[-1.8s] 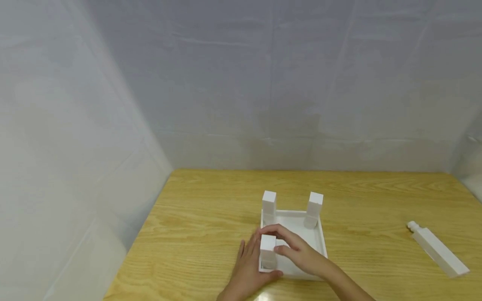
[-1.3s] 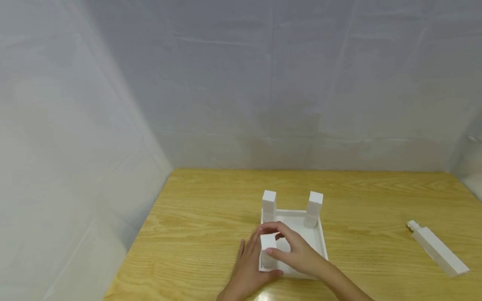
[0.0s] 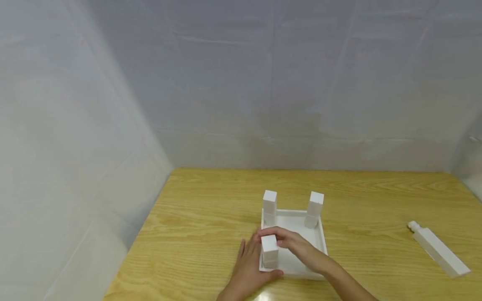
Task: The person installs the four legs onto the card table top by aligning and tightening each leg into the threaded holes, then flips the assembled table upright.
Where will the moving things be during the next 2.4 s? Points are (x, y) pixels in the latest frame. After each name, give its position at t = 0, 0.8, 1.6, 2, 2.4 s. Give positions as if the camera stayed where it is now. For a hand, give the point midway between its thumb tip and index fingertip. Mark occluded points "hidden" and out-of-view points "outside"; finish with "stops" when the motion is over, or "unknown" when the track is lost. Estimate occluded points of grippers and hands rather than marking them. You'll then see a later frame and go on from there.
right hand: (260, 235) (260, 236) (262, 234) (264, 235) (275, 232)

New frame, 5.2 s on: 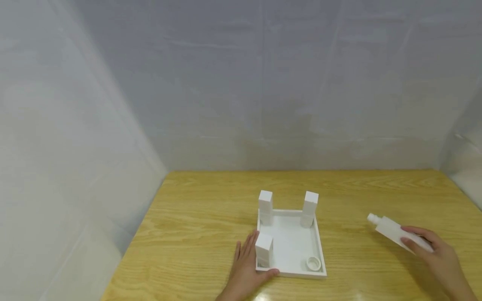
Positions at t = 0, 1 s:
white square table leg with threaded tip: (401, 235) (362, 239)
right hand: (389, 230) (353, 235)

